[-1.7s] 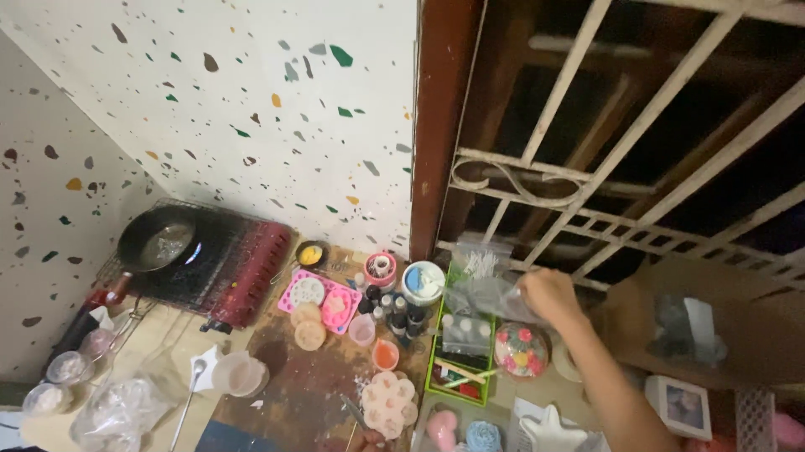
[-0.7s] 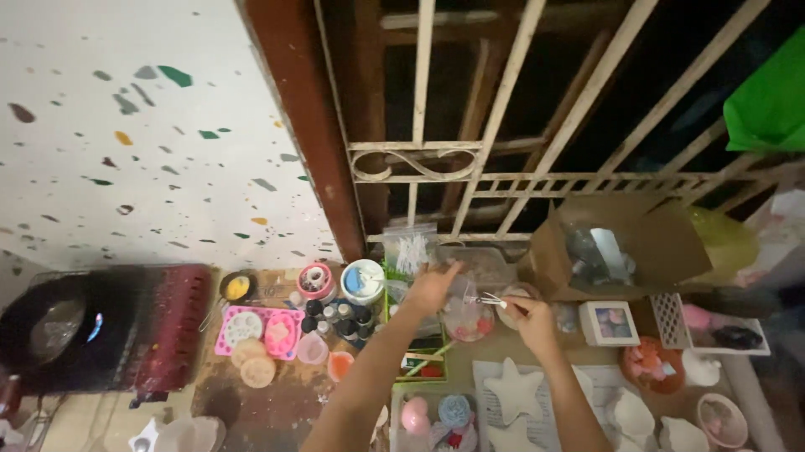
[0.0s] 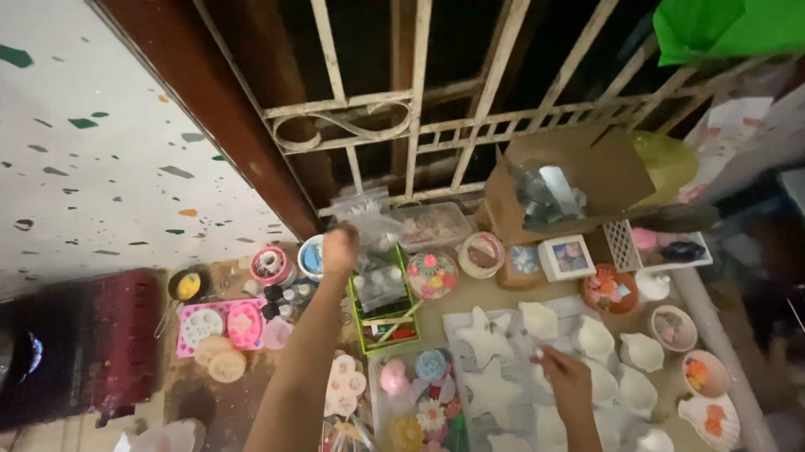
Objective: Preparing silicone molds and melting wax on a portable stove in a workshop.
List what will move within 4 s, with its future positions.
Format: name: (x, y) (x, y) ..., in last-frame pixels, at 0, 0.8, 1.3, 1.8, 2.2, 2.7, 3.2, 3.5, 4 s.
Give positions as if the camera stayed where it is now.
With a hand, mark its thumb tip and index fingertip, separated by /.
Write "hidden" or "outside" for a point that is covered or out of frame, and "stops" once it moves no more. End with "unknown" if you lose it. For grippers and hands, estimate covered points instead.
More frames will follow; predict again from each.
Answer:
clear zip bag of wicks: (375, 236) (330, 189) (338, 201) (329, 209) (334, 215) (360, 220) (373, 243) (383, 245) (380, 244)
left hand: (356, 234)/(355, 231) (311, 205)/(307, 207) (315, 215)/(311, 212) (309, 226)/(308, 222) (316, 231)/(311, 230) (334, 230)/(329, 225) (349, 243)/(346, 237) (360, 239)/(358, 238) (368, 254)/(366, 254)
right hand: (543, 358)/(539, 350) (511, 377)/(517, 368) (371, 247)/(369, 242) (367, 255)/(367, 251) (503, 143)/(505, 145) (484, 157)/(483, 150) (377, 275)/(371, 265) (407, 240)/(401, 237) (394, 258)/(393, 248)

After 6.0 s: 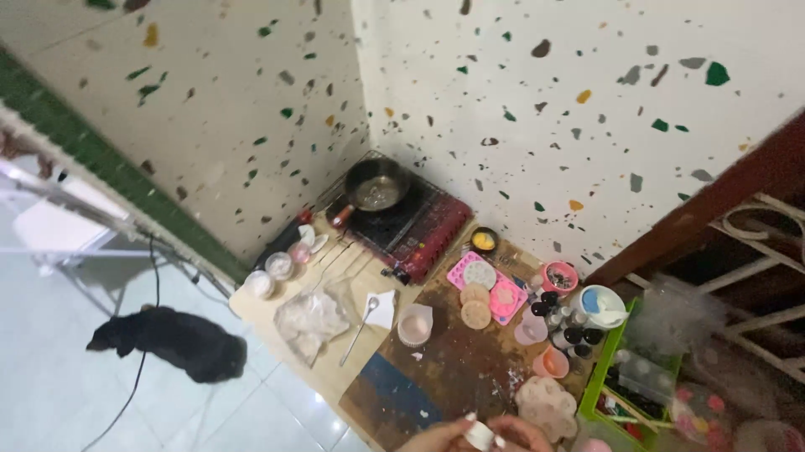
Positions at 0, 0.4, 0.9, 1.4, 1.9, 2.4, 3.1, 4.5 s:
small white roll of wick stickers: (479, 436) (337, 396) (303, 346) (291, 336) (278, 320) (309, 312) (306, 316) (309, 322)
long metal spoon: (360, 328) (360, 328) (360, 328) (378, 310) (376, 256) (373, 182) (369, 164) (386, 173)
left hand: (461, 424)/(478, 436) (329, 386)/(343, 381) (303, 331)/(310, 328) (293, 320)/(299, 323) (280, 307)/(286, 308) (310, 295)/(316, 300) (311, 299)/(314, 304) (312, 306)/(317, 311)
right hand: (497, 446)/(491, 422) (422, 383)/(422, 378) (384, 344)/(380, 338) (378, 346)/(375, 340) (384, 332)/(381, 321) (411, 186)/(414, 191) (396, 182)/(397, 176) (414, 186)/(415, 185)

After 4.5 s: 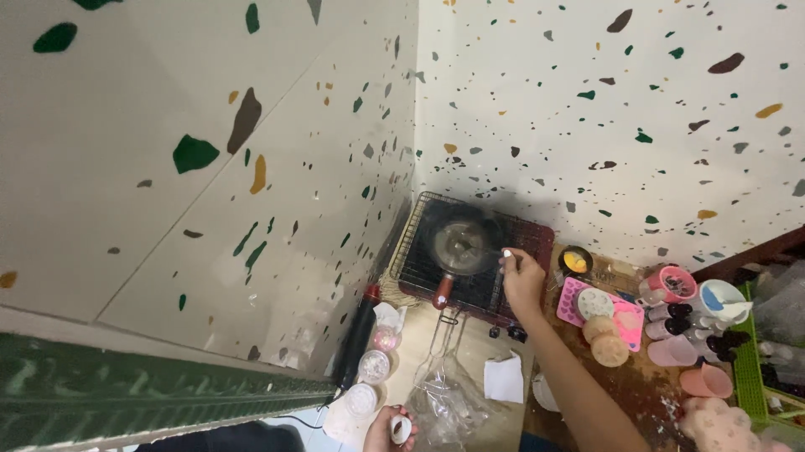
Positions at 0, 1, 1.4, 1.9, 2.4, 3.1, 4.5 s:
long metal spoon: (485, 251) (487, 263) (492, 259) (494, 240) (482, 256) (491, 247) (505, 262)
left hand: (397, 407)/(403, 410) (396, 406)/(402, 410) (395, 409)/(400, 411) (396, 411)/(401, 414) (396, 414)/(401, 416) (391, 412)/(398, 415) (406, 421)/(406, 407)
right hand: (505, 253)/(503, 249) (507, 261)/(503, 262) (514, 264)/(508, 263) (525, 243)/(523, 238) (492, 262)/(489, 254) (518, 255)/(511, 255) (537, 280)/(529, 275)

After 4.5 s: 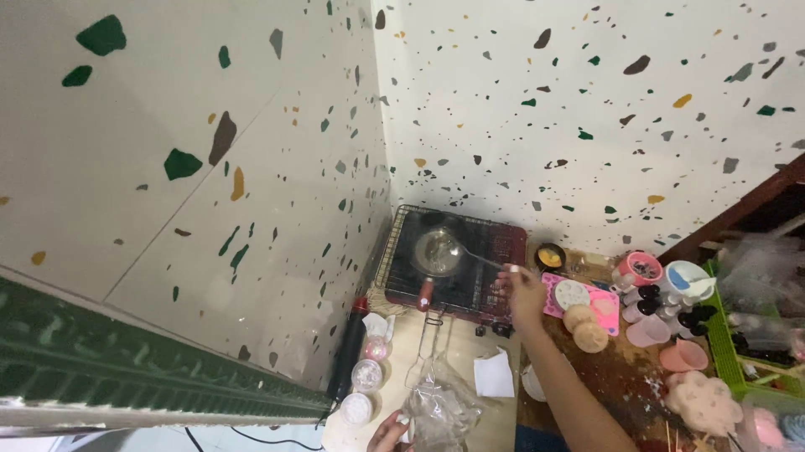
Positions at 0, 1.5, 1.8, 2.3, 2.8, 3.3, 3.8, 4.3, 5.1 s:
small white roll of wick stickers: (405, 428) outside outside outside outside outside outside outside outside
left hand: (404, 425)/(402, 412) outside outside outside outside outside outside outside outside
right hand: (508, 270)/(501, 266) outside outside outside outside outside outside outside outside

